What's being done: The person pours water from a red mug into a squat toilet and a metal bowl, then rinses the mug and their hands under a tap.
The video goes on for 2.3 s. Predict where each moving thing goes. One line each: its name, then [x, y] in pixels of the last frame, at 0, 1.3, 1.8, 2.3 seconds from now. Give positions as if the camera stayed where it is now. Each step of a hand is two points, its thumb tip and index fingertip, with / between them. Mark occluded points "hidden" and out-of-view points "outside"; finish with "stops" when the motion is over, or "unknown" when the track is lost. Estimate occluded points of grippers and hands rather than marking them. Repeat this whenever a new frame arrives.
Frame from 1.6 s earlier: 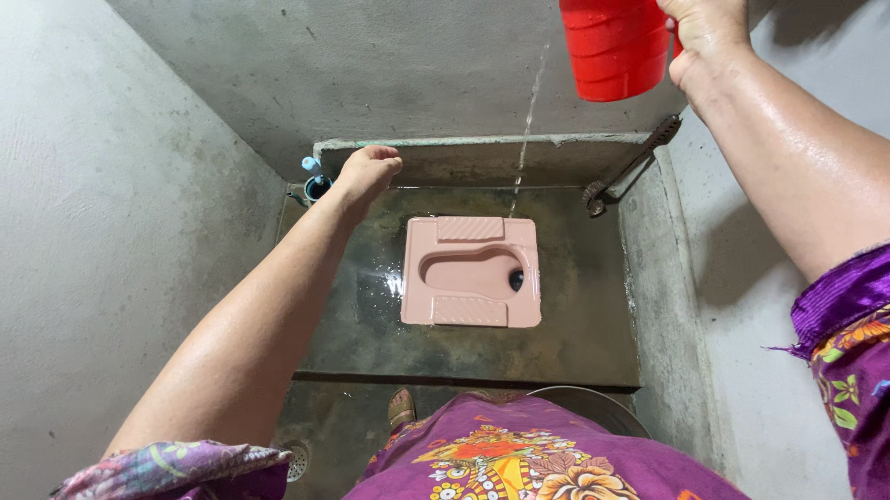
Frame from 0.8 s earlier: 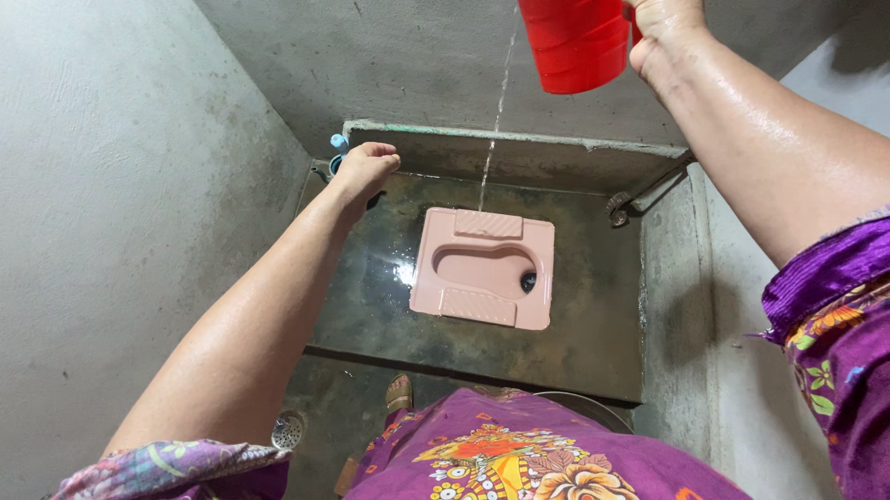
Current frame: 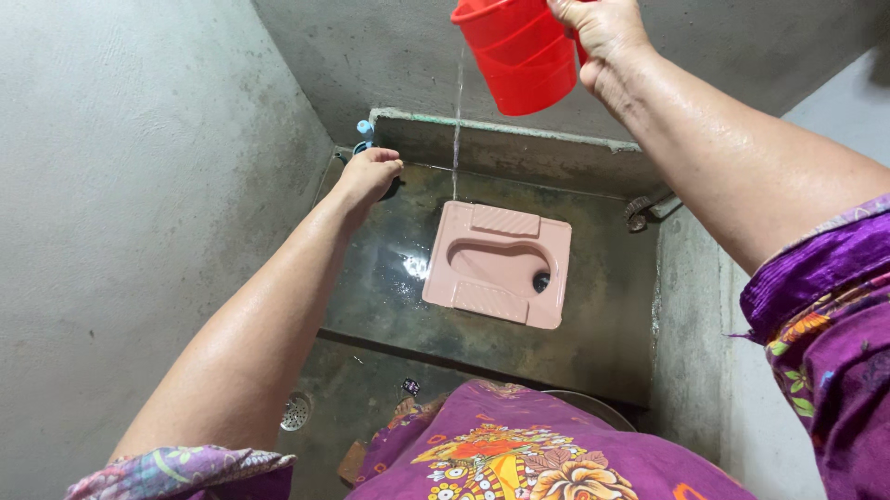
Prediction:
red plastic mug: [517, 47] [597, 137] [659, 168] [720, 198]
left hand: [400, 165]/[399, 159] [482, 174]/[482, 165] [525, 185]/[525, 177] [558, 197]/[559, 190]
right hand: outside [650, 120]/[648, 108] [716, 162]/[716, 148] [787, 198]/[789, 188]

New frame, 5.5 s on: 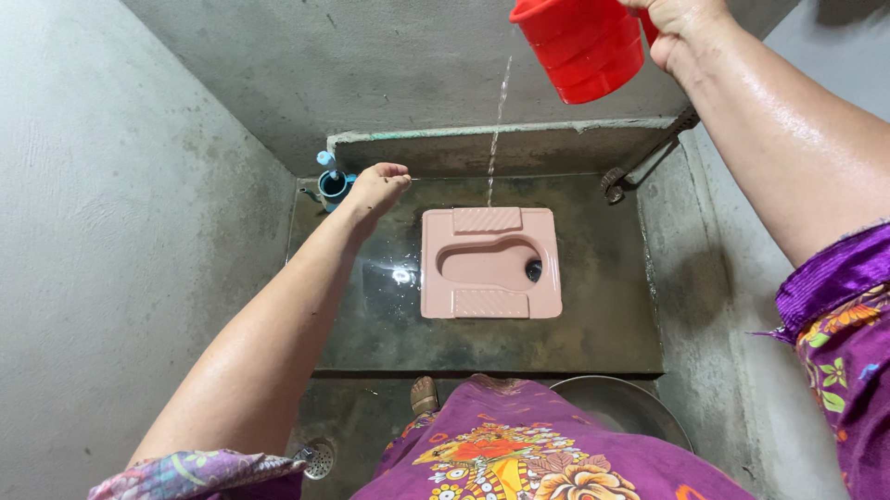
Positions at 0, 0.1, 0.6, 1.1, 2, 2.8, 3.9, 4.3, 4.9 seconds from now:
red plastic mug: [580, 39] [571, 41] [541, 58] [550, 73] [598, 99] [617, 109] [617, 112] [613, 114] [589, 125]
left hand: [408, 180]/[408, 171] [406, 180]/[405, 173] [402, 180]/[401, 173] [414, 170]/[414, 164] [454, 159]/[454, 154] [482, 155]/[482, 149] [497, 157]/[499, 156] [501, 158]/[502, 158] [482, 133]/[483, 130]
right hand: outside outside [572, 13]/outside [584, 42]/[588, 18] [634, 81]/[640, 58] [648, 95]/[651, 70] [641, 102]/[639, 68] [636, 103]/[637, 71] [622, 124]/[627, 103]

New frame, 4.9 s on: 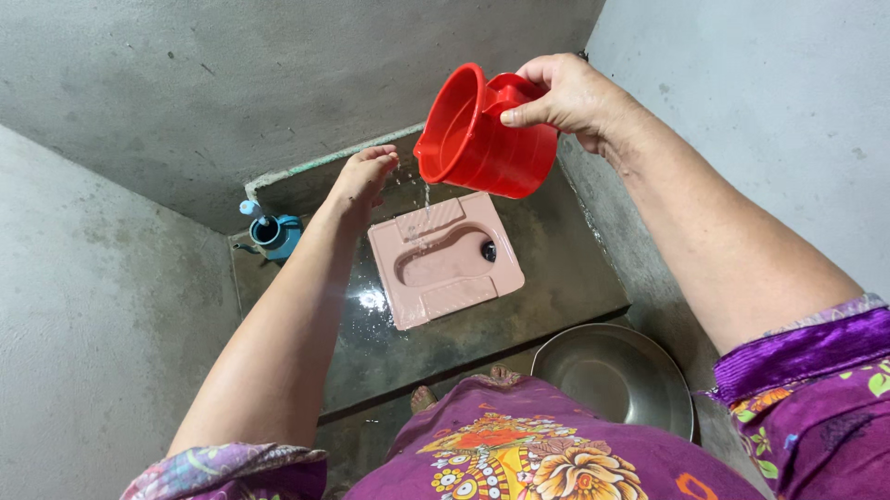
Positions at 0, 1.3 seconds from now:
red plastic mug: [487, 132] [415, 169]
left hand: [393, 159]/[394, 153] [409, 155]/[419, 174]
right hand: [516, 124]/[515, 102] [430, 163]/[412, 150]

